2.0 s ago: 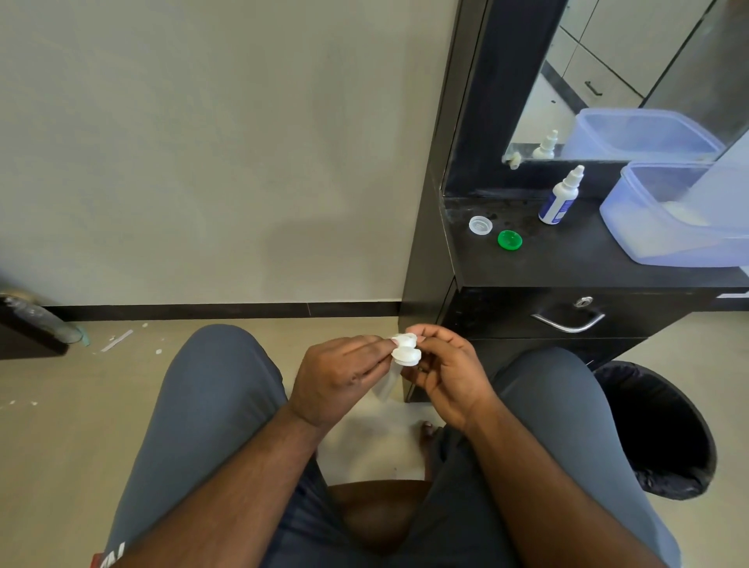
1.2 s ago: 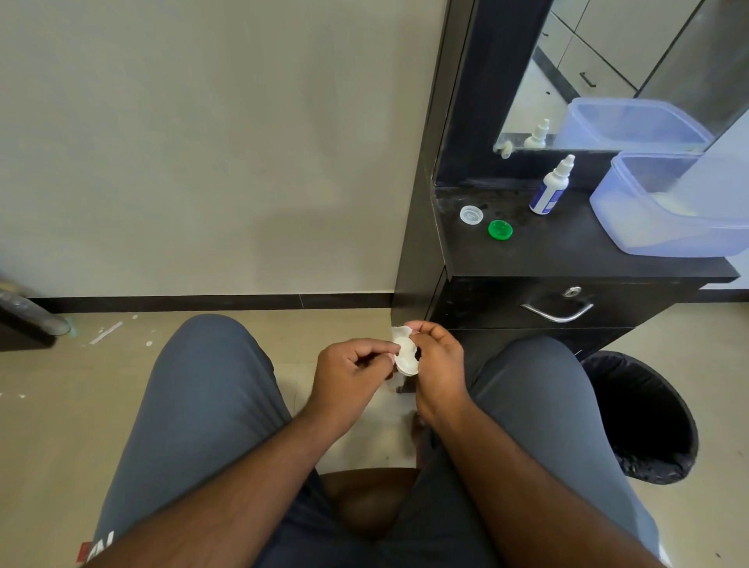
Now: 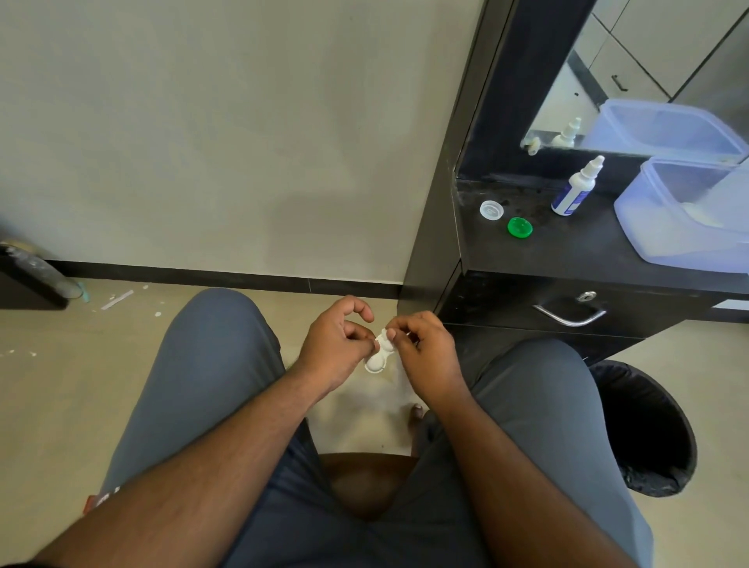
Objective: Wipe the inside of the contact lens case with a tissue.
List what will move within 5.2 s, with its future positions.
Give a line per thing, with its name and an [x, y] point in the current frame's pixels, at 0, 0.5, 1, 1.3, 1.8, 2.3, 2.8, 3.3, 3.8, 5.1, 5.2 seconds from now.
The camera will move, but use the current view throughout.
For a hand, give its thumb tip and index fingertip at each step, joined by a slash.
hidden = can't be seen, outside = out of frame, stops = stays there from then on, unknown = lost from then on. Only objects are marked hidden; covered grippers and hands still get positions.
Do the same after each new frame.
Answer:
white contact lens case: [380, 351] [377, 350] [377, 352] [376, 354] [374, 350] [372, 344] [377, 355] [375, 357] [372, 338] [378, 346] [383, 347]
white tissue: [387, 344] [387, 348] [386, 348] [385, 352] [385, 349] [383, 356] [385, 347] [384, 351] [381, 366] [385, 363] [389, 364]
left hand: [377, 347]/[373, 321] [372, 342]/[372, 320] [373, 343]/[371, 322] [372, 343]/[373, 322] [369, 342]/[368, 321] [367, 338]/[355, 316] [376, 352]/[363, 327] [374, 351]/[362, 328] [366, 337]/[346, 320] [370, 346]/[353, 325] [376, 348]/[359, 328]

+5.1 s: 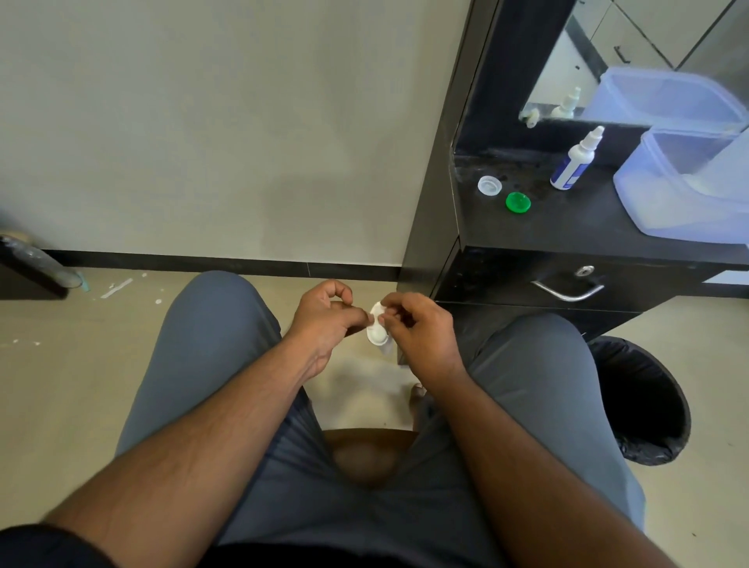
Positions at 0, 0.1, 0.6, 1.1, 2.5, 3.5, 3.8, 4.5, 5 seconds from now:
white tissue: [385, 341] [389, 342] [381, 323] [379, 310] [385, 323] [387, 326] [386, 330] [384, 333] [382, 316]
right hand: [386, 315]/[384, 301] [388, 315]/[388, 299] [387, 315]/[384, 306] [388, 318]/[386, 308] [393, 310]/[399, 303] [393, 311]/[387, 305] [392, 311]/[386, 304] [392, 310]/[385, 305] [384, 318]/[384, 312]

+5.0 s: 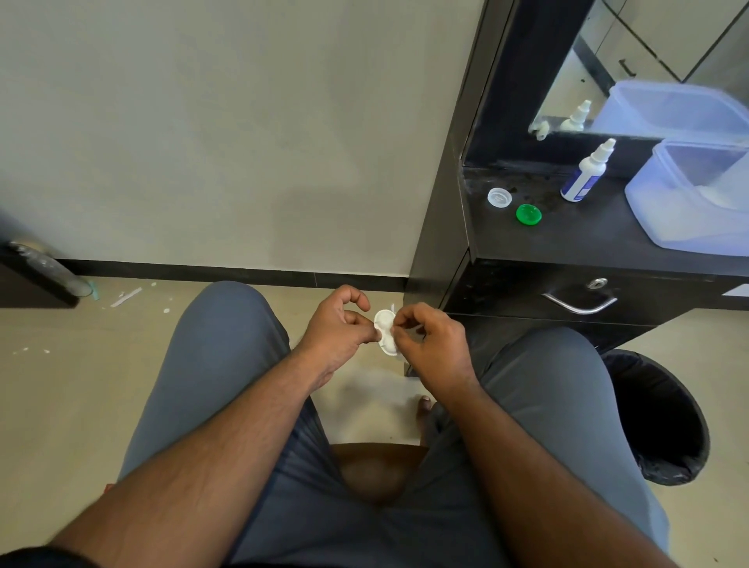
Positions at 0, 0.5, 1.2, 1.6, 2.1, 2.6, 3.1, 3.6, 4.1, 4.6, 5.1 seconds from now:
white contact lens case: [386, 331] [386, 330] [375, 324] [384, 333] [380, 321] [382, 328] [380, 321] [379, 318] [387, 331] [375, 314] [375, 319]
white tissue: [391, 328] [395, 356] [395, 366] [395, 371] [389, 359] [395, 354] [397, 362] [389, 350] [389, 359] [383, 355] [383, 347]
left hand: [379, 337]/[370, 309] [378, 335]/[370, 311] [366, 333]/[360, 318] [373, 337]/[362, 317] [374, 330]/[360, 311] [374, 333]/[361, 316] [369, 328]/[354, 313] [367, 321]/[347, 297] [376, 334]/[364, 302] [364, 322]/[347, 297] [366, 326]/[354, 306]
right hand: [393, 330]/[393, 324] [396, 333]/[395, 325] [374, 344]/[365, 331] [396, 330]/[391, 327] [389, 327]/[386, 328] [392, 322]/[387, 316] [401, 323]/[395, 320] [398, 321]/[391, 317] [397, 326]/[391, 324] [397, 323]/[392, 321] [389, 322]/[385, 316]

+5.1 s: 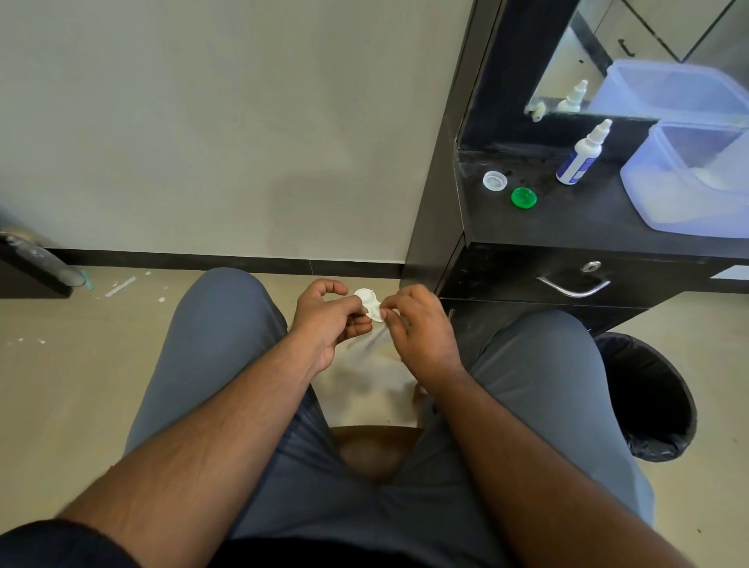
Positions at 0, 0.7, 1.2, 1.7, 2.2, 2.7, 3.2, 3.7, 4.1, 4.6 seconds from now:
white contact lens case: [370, 305] [369, 304] [371, 301] [371, 305] [375, 306] [378, 313] [377, 315] [386, 298] [418, 311] [426, 320]
white tissue: [378, 331] [393, 324] [376, 308] [389, 292] [388, 317] [383, 310] [388, 341] [406, 315] [399, 290] [424, 287]
left hand: [361, 312]/[349, 292] [358, 311]/[351, 294] [362, 310]/[353, 287] [364, 312]/[354, 290] [363, 312]/[353, 290] [365, 314]/[356, 293] [365, 316]/[355, 294] [374, 303]/[375, 274] [405, 316]/[409, 309] [397, 309]/[402, 312]
right hand: [384, 307]/[380, 301] [413, 295]/[405, 291] [387, 309]/[388, 300] [379, 317]/[376, 311] [393, 307]/[387, 304] [389, 310]/[383, 305] [384, 319]/[378, 314] [413, 301]/[407, 302] [429, 291]/[413, 283] [444, 290]/[442, 282]

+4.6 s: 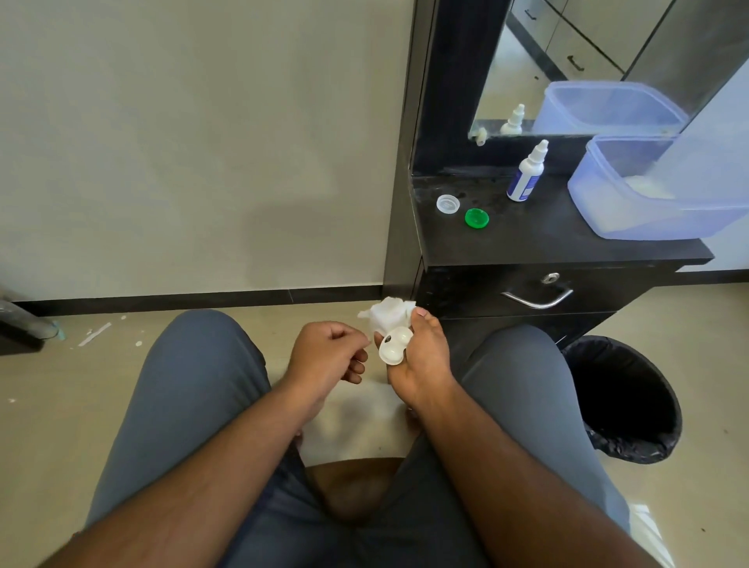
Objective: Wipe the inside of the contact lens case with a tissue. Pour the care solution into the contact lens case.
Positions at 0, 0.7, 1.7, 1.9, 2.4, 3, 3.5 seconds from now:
white contact lens case: [396, 345] [409, 287] [474, 235] stops
white tissue: [389, 314] [437, 315] [549, 301] [583, 325] [649, 375] [583, 395] [628, 395]
left hand: [364, 338]/[368, 341] [402, 274]/[400, 284] [518, 215]/[516, 212] [603, 264]/[602, 261] [695, 294]/[693, 286] [688, 290]/[690, 280] [694, 276]/[707, 271]
right hand: [410, 314]/[408, 306] [471, 284]/[464, 284] [567, 286]/[569, 282] [602, 305]/[601, 301] [656, 360]/[656, 353] [596, 385]/[587, 379] [648, 315]/[641, 309]

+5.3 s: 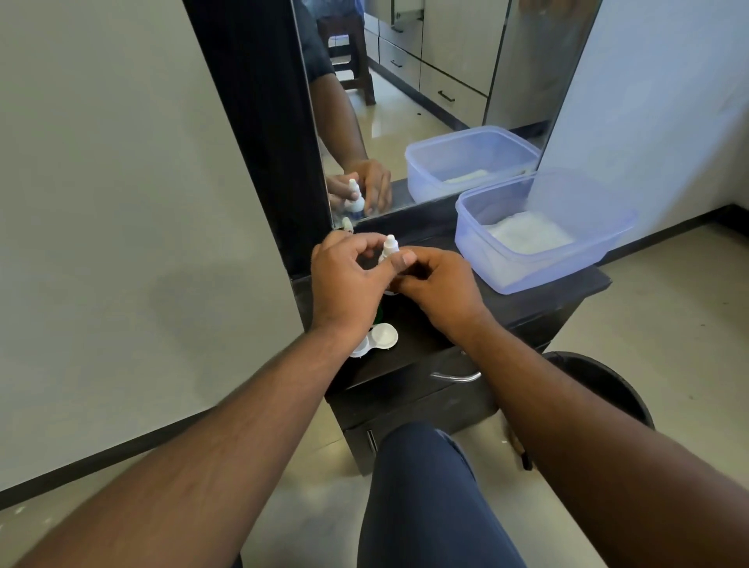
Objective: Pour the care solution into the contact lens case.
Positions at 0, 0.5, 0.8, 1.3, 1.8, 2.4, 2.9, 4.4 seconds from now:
white solution bottle with blue label: [391, 267] [391, 264] [391, 266] [392, 268] [418, 253] [422, 260] [383, 290] [379, 296]
small white bottle cap: [391, 245] [389, 244] [389, 243] [374, 222] [357, 279] stops
left hand: [411, 249]/[392, 240] [397, 244]/[392, 225] [410, 245]/[388, 228] [384, 228]/[373, 216] [368, 279]/[358, 274] [368, 361]/[344, 322] stops
right hand: [389, 278]/[385, 256] [385, 280]/[385, 252] [385, 280]/[385, 258] [384, 282]/[386, 252] [402, 261]/[406, 233] [401, 260]/[401, 247] [363, 301]/[366, 299] [362, 306]/[361, 299]

